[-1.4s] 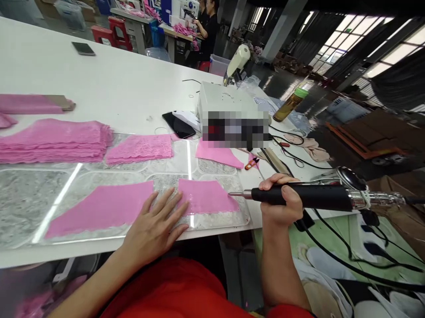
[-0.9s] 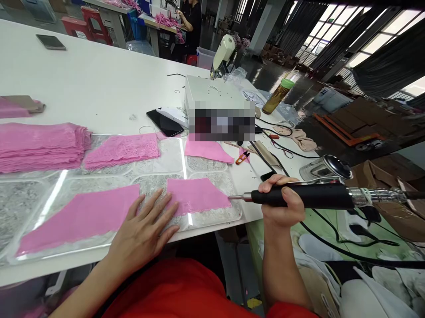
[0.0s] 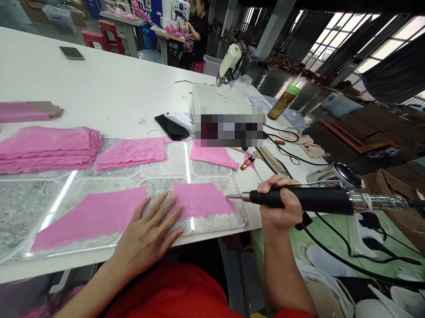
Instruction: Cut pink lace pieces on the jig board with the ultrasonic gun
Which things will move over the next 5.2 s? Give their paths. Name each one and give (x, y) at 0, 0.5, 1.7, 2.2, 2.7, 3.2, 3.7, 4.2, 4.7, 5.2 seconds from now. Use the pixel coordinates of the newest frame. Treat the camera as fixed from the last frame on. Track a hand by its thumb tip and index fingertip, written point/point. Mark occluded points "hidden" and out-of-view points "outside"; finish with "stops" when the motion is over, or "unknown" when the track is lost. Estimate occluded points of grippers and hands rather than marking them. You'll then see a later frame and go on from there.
black ultrasonic gun: (316, 201) (308, 198) (293, 189) (266, 178) (265, 177) (252, 175) (248, 175) (244, 177) (228, 177) (234, 181)
left hand: (180, 228)/(184, 208) (181, 227)/(184, 209) (179, 228)/(183, 210) (180, 230)/(183, 211) (181, 231)/(182, 211) (182, 232)/(182, 210) (182, 234)/(182, 211) (183, 236)/(182, 213) (181, 236)/(182, 214) (178, 240)/(181, 219)
right hand: (282, 193)/(278, 188) (275, 190)/(273, 186) (263, 183)/(262, 179) (239, 175)/(238, 171) (238, 174)/(238, 172) (226, 173)/(225, 169) (223, 172)/(223, 170) (219, 175)/(217, 171) (205, 176)/(205, 172) (212, 181)/(209, 177)

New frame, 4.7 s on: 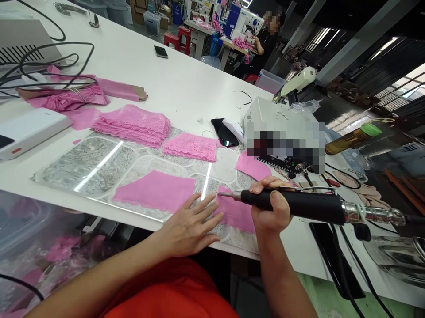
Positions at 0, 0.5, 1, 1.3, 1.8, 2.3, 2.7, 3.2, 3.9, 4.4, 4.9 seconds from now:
black ultrasonic gun: (309, 206) (319, 213) (315, 212) (326, 220) (340, 238) (329, 253) (311, 278) stops
pink lace-backed fabric piece: (236, 212) (236, 212) (236, 212) (236, 212) (232, 203) (226, 199) (174, 185) (165, 192) (156, 199) (155, 174) (129, 110)
pink lace-backed fabric piece: (157, 191) (157, 191) (157, 191) (157, 191) (157, 191) (157, 191) (157, 191) (156, 195) (155, 201) (159, 175) (136, 115)
left hand: (220, 237)/(224, 216) (216, 239)/(223, 220) (217, 239)/(223, 222) (218, 241)/(223, 223) (269, 240)/(264, 240) (227, 183)/(231, 183) (143, 178)/(143, 177) (119, 192)/(124, 193) (107, 210)/(121, 204) (114, 161)/(112, 170) (107, 106)/(107, 101)
right hand: (272, 193)/(271, 188) (280, 201)/(276, 195) (275, 202)/(272, 197) (284, 205)/(282, 198) (341, 225)/(342, 226) unknown

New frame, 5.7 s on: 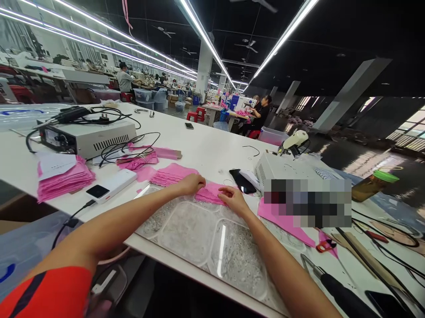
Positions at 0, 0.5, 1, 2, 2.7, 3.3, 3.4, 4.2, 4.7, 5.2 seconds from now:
sheer pink lace piece: (211, 191) (207, 210) (193, 233) stops
sheer pink lace piece: hidden hidden (210, 194) (211, 192) (216, 189) (251, 200) (254, 218) (259, 252) stops
plain pink fabric piece: hidden hidden hidden hidden hidden hidden hidden hidden (288, 220) (279, 214)
plain pink fabric piece: (284, 220) (284, 220) (284, 220) (284, 220) (284, 220) (284, 220) (284, 220) (284, 220) (289, 218) (280, 212)
left hand: (207, 188)/(207, 183) (183, 205)/(183, 211) (197, 196)/(197, 194) (205, 193)/(205, 188) (215, 196)/(213, 191) (235, 201)/(234, 197) (237, 214)/(237, 214) (254, 221)/(254, 221) (269, 213)/(268, 207) (272, 211)/(271, 206)
right hand: (217, 195)/(217, 191) (229, 220)/(221, 217) (220, 196)/(217, 195) (219, 195)/(215, 193) (219, 180)/(216, 180) (268, 204)/(267, 207) (279, 224)/(279, 229) (296, 265)/(295, 266) (313, 246)/(307, 245) (284, 224)/(280, 217)

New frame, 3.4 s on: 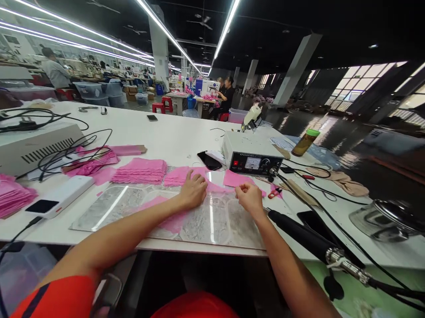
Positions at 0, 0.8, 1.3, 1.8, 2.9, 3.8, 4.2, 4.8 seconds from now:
sheer pink lace piece: (218, 189) (225, 215) (225, 214) (225, 214) (225, 214) hidden hidden hidden
plain pink fabric piece: hidden hidden (245, 183) (240, 181) (231, 213) (218, 211) (231, 225) (238, 225)
plain pink fabric piece: (238, 180) (238, 180) (246, 181) (240, 179) (232, 211) (222, 208) (239, 215) (232, 215)
left hand: (204, 190)/(205, 190) (219, 192)/(219, 192) (232, 182)/(232, 178) (235, 181)/(235, 176) (219, 220)/(218, 228) (246, 221)/(246, 225) (245, 214)/(244, 218) (240, 213)/(240, 214)
right hand: (236, 188)/(236, 192) (250, 214)/(250, 215) (260, 196)/(258, 197) (243, 187)/(240, 183) (251, 219)/(246, 220) (255, 223)/(251, 224) (257, 222)/(254, 215) (263, 229)/(258, 227)

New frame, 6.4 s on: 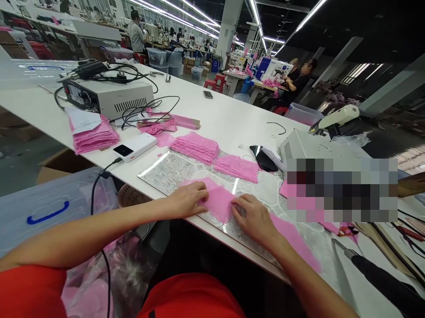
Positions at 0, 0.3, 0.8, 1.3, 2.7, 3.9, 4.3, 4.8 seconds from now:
plain pink fabric piece: (215, 199) (213, 198) (215, 198) (212, 196) (209, 185) stops
left hand: (206, 212)/(205, 205) (197, 185)/(195, 190) (200, 195)/(207, 194) (191, 195)/(199, 192) (249, 221)/(261, 219) (252, 213)/(276, 225) (268, 227)/(290, 241) (270, 230)/(291, 244)
right hand: (235, 206)/(231, 205) (234, 207)/(230, 205) (232, 211)/(224, 209) (233, 221)/(225, 218) (331, 279)/(319, 265) (333, 279)/(319, 260) stops

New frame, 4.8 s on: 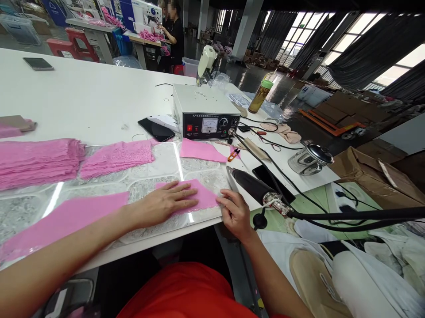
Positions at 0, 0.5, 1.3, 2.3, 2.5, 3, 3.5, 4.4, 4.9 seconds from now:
black ultrasonic gun: (256, 188) (256, 189) (308, 193) (303, 197) (302, 197) (308, 202) (257, 203) (230, 204) (227, 205)
left hand: (179, 206)/(198, 202) (192, 201)/(210, 201) (200, 203)/(215, 204) (199, 203)/(215, 204) (199, 203)/(215, 203) (167, 201)/(186, 197) (139, 216)/(166, 211) (149, 215)/(167, 207) (148, 216)/(167, 207)
right hand: (227, 205)/(215, 199) (237, 191)/(253, 177) (294, 179)/(286, 172) (277, 193)/(268, 189) (275, 193)/(267, 190) (284, 199)/(273, 190) (238, 201)/(227, 190) (214, 204)/(204, 194) (212, 206)/(201, 195)

